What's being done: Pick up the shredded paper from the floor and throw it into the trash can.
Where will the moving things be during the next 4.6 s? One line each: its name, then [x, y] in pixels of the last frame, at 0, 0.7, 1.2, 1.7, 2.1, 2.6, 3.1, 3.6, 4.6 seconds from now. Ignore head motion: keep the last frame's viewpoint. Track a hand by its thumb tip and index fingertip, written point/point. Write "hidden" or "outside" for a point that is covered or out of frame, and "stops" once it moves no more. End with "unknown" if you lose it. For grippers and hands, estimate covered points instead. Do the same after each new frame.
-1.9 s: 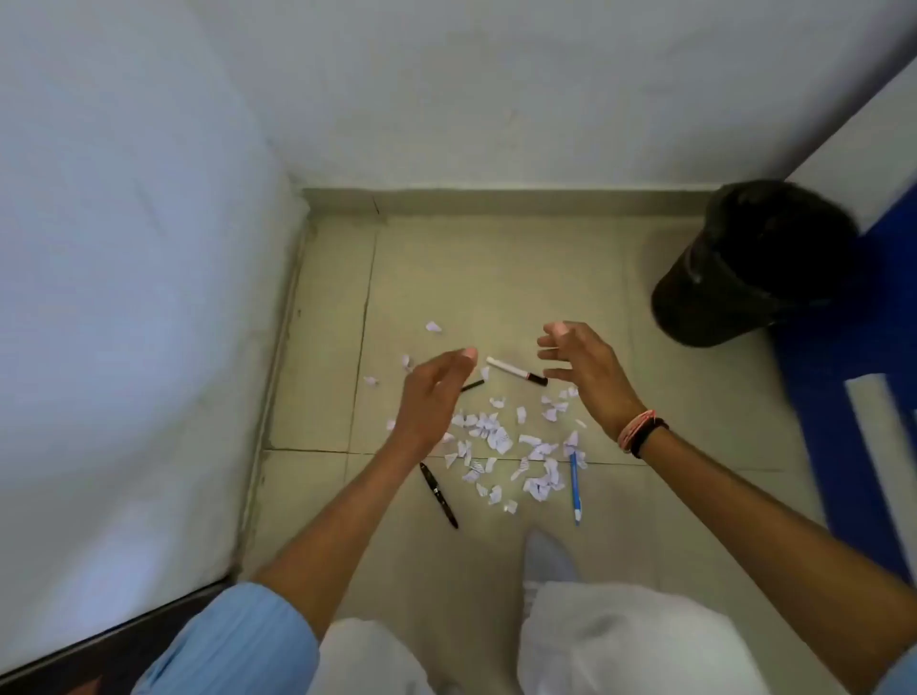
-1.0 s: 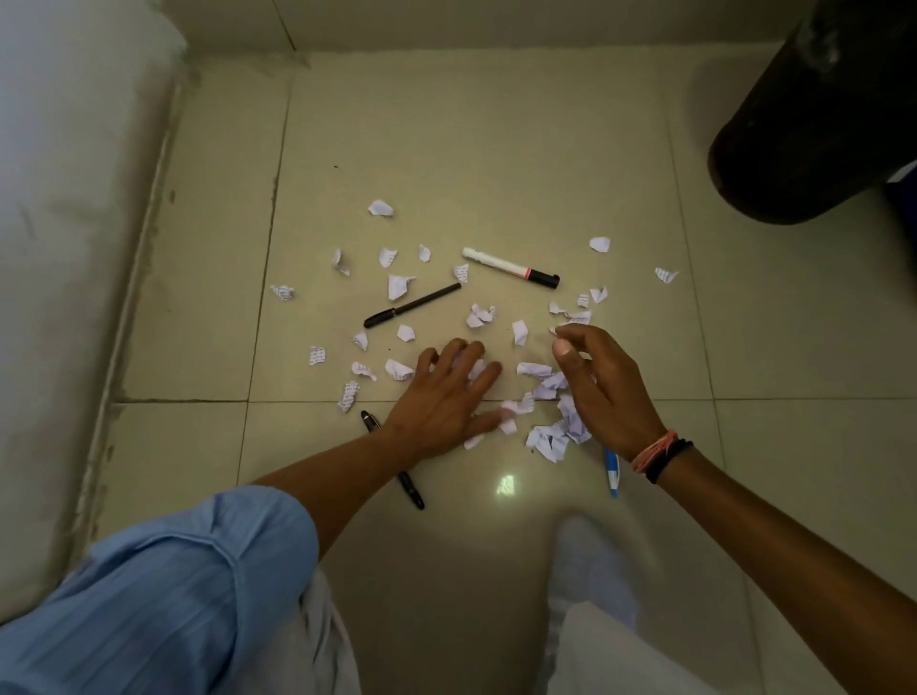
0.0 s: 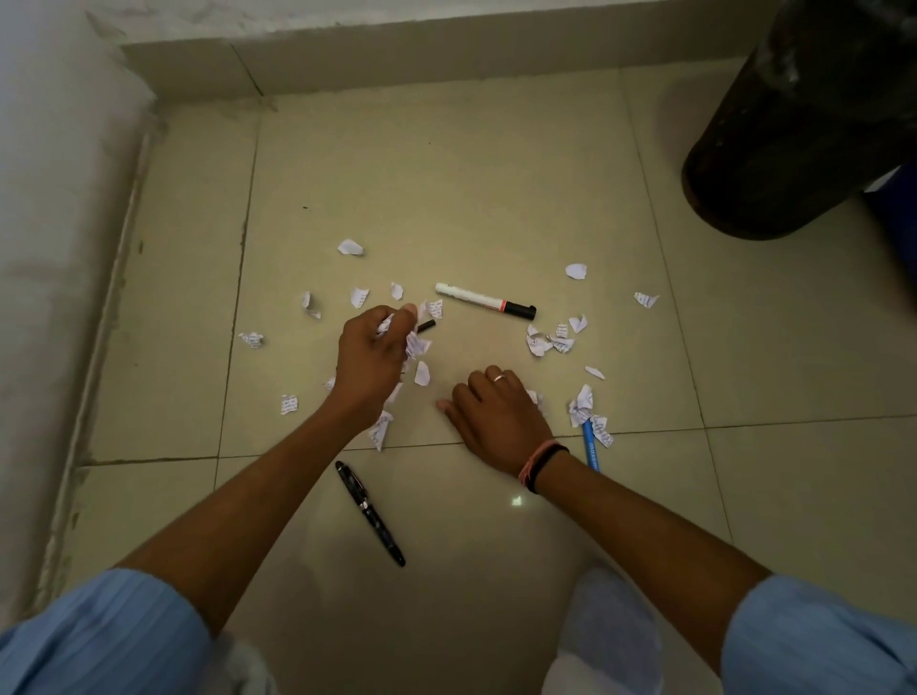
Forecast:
black trash can: [802, 126] [802, 126] [802, 126] [802, 126] [819, 100] [831, 168] [871, 147] stops
handful of white paper scraps: [401, 341] [524, 309] outside hidden hidden hidden hidden hidden hidden
handful of white paper scraps: [530, 398] [617, 334] outside outside hidden hidden hidden hidden hidden
left hand: [409, 307]/[401, 347] [535, 303]/[535, 305] outside outside outside [846, 51]/[807, 71] [559, 439]/[566, 341] [561, 414]/[548, 391] [541, 389]/[499, 388]
right hand: [447, 398]/[470, 404] [611, 289]/[640, 332] outside outside outside outside [616, 409]/[616, 345] [615, 450]/[593, 364] [608, 326]/[619, 296]

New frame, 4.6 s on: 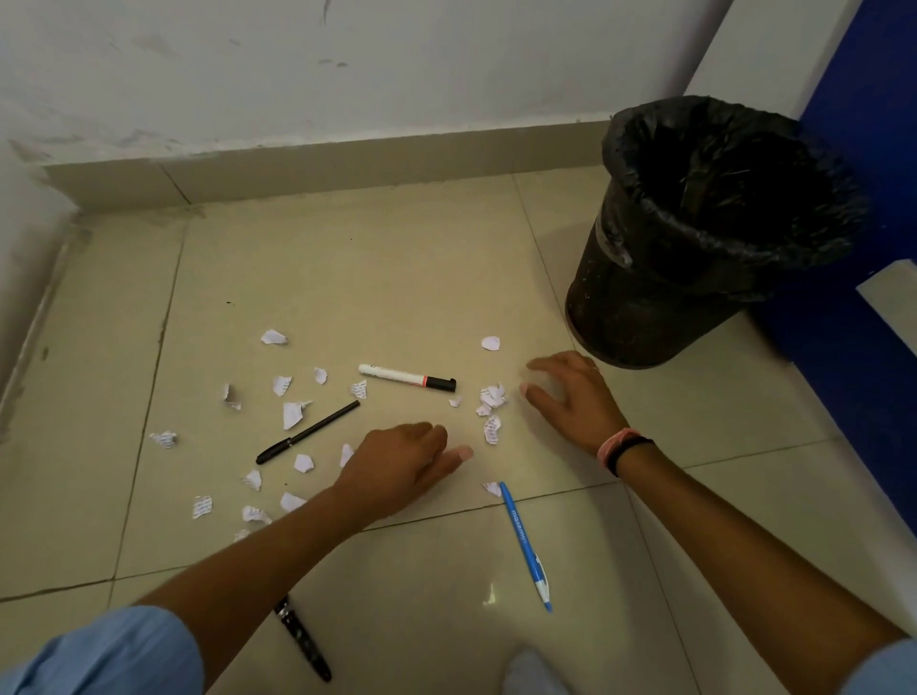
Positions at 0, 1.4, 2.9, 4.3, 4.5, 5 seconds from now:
handful of white paper scraps: hidden hidden [299, 522] [255, 514] stops
handful of white paper scraps: hidden hidden [498, 478] [316, 522] [297, 471] hidden
left hand: [460, 459]/[422, 463] [386, 453]/[362, 453] [369, 486]/[311, 482] [256, 529]/[265, 512] [242, 517]/[253, 510] [262, 533]/[259, 482]
right hand: [519, 391]/[527, 363] [483, 368]/[488, 376] [490, 501]/[507, 479] [319, 528]/[307, 520] [311, 499]/[314, 498] [303, 469]/[304, 463]

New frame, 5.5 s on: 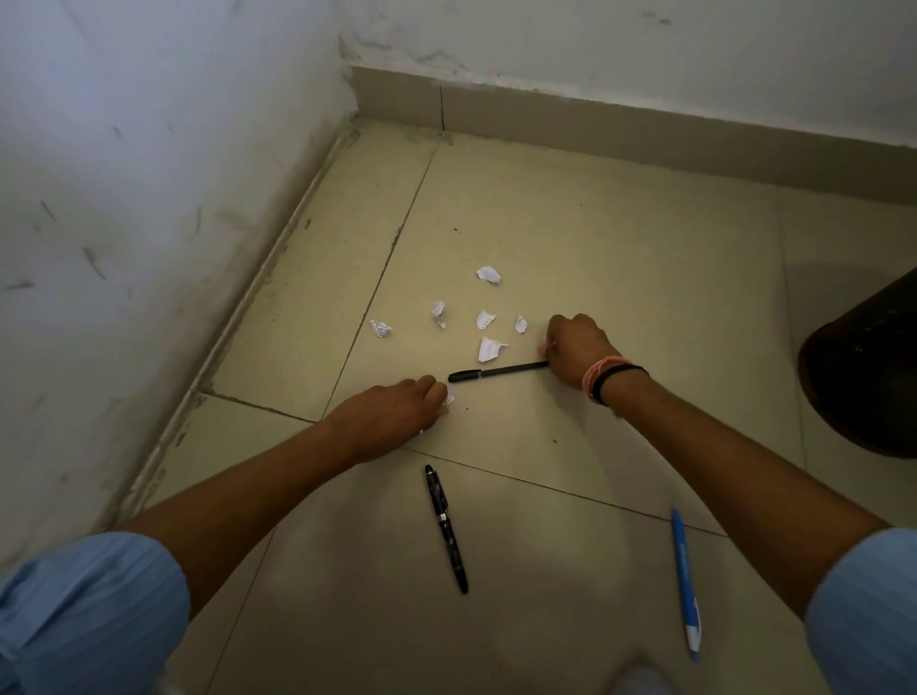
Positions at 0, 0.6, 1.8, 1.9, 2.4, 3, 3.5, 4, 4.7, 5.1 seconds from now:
handful of white paper scraps: [446, 400] [442, 420] [625, 309] [682, 290] outside hidden hidden hidden hidden hidden
handful of white paper scraps: hidden [524, 332] [720, 320] [806, 312] outside hidden hidden hidden hidden hidden
small wad of white paper scraps: hidden hidden hidden hidden hidden hidden hidden hidden [394, 323] [417, 316]
small wad of white paper scraps: hidden hidden hidden hidden hidden hidden hidden [491, 315] [477, 315] [485, 272]
left hand: [440, 409]/[432, 398] [439, 410]/[444, 397] [647, 294]/[659, 314] [714, 274]/[732, 285] outside outside outside [467, 318]/[447, 322] [395, 328]/[396, 304] [416, 316]/[420, 306]
right hand: [550, 342]/[560, 339] [525, 328]/[517, 322] [707, 291]/[708, 295] [807, 278]/[816, 279] outside outside outside [558, 333]/[567, 325] [478, 325]/[474, 323] [491, 280]/[491, 273]

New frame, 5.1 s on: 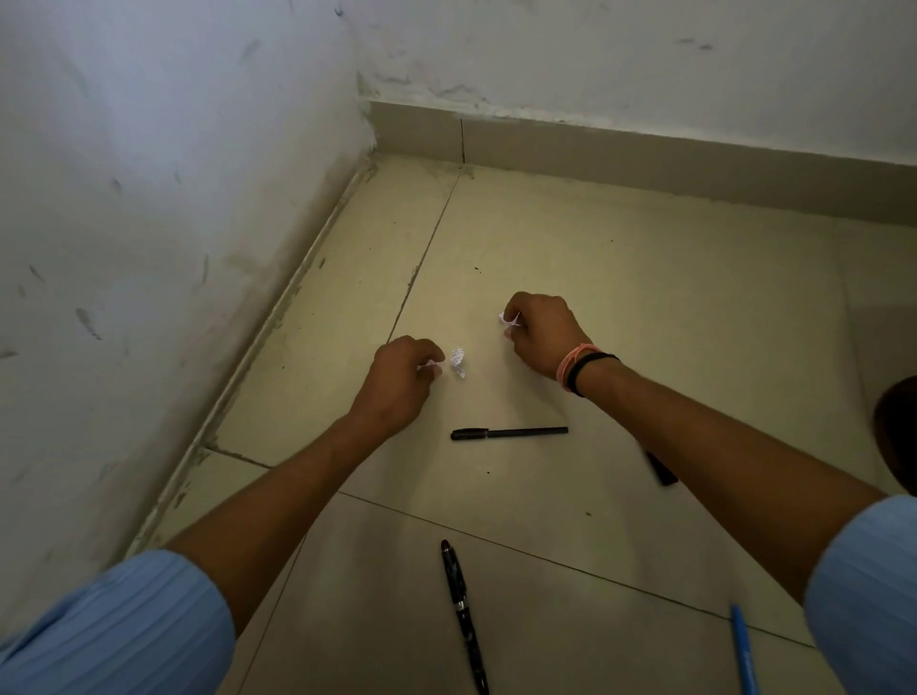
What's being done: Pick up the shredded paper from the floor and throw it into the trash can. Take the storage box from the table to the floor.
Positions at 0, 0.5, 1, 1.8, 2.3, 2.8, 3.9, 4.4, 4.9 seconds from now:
small wad of white paper scraps: [434, 364] [438, 361] [443, 357] [506, 325] outside outside hidden hidden hidden
small wad of white paper scraps: [509, 321] [512, 307] [519, 306] [572, 331] outside outside hidden hidden hidden
left hand: [432, 368]/[437, 355] [455, 379]/[462, 367] [436, 349]/[442, 343] [507, 319]/[515, 314] outside outside unknown
right hand: [514, 327]/[514, 318] [522, 344]/[510, 336] [529, 308]/[510, 291] [571, 317]/[568, 314] outside outside unknown

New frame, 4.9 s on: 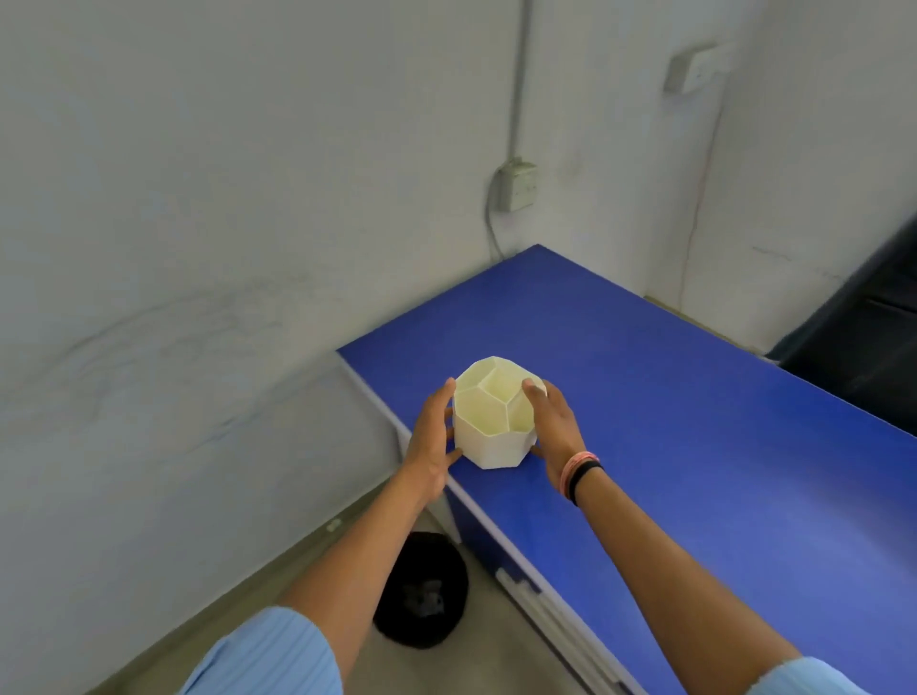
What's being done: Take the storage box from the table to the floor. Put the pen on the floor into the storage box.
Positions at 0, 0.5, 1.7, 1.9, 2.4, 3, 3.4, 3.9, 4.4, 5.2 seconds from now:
cream octagonal storage box: [496, 411] [202, 645] outside stops
left hand: [453, 382]/[466, 388] [103, 690]/[145, 665] outside outside outside outside outside outside outside outside
right hand: [531, 382]/[528, 380] [212, 626]/[223, 606] outside outside outside outside outside outside outside outside

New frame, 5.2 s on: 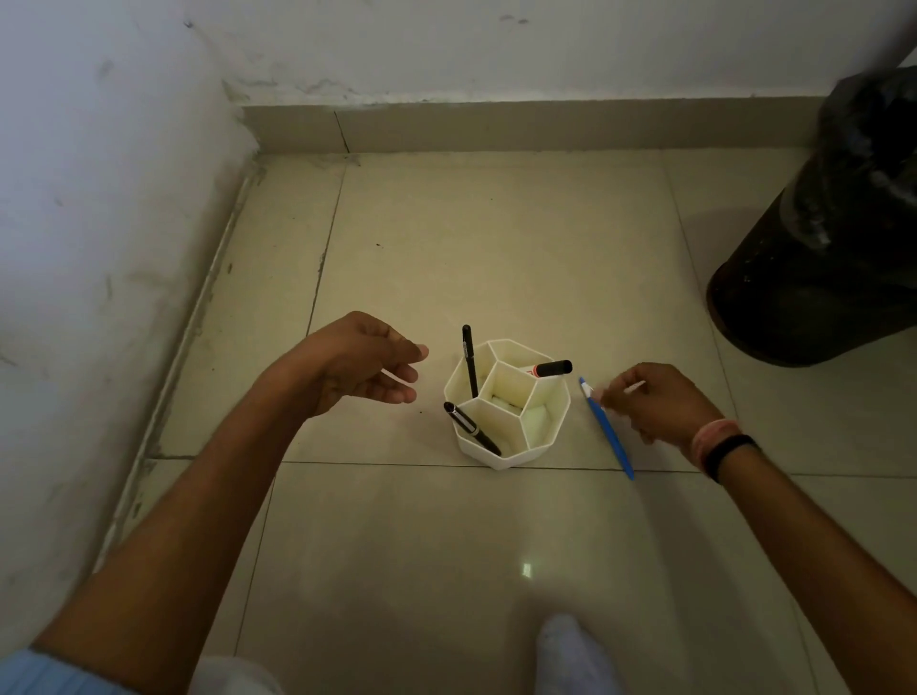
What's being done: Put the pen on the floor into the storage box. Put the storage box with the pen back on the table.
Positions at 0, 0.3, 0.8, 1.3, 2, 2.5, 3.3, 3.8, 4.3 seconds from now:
cream octagonal storage box: [506, 403] [506, 403] [506, 403] [503, 402] [519, 134] hidden hidden hidden hidden
blue and white pen: [608, 428] [605, 414] outside stops
left hand: [420, 357]/[415, 365] [423, 352]/[417, 362] [435, 342]/[432, 359] [439, 340]/[482, 352] outside/[488, 29] unknown
right hand: [591, 388]/[612, 396] [602, 390]/[609, 399] [590, 381]/[576, 364] [560, 395]/[535, 377] outside/[590, 13] unknown

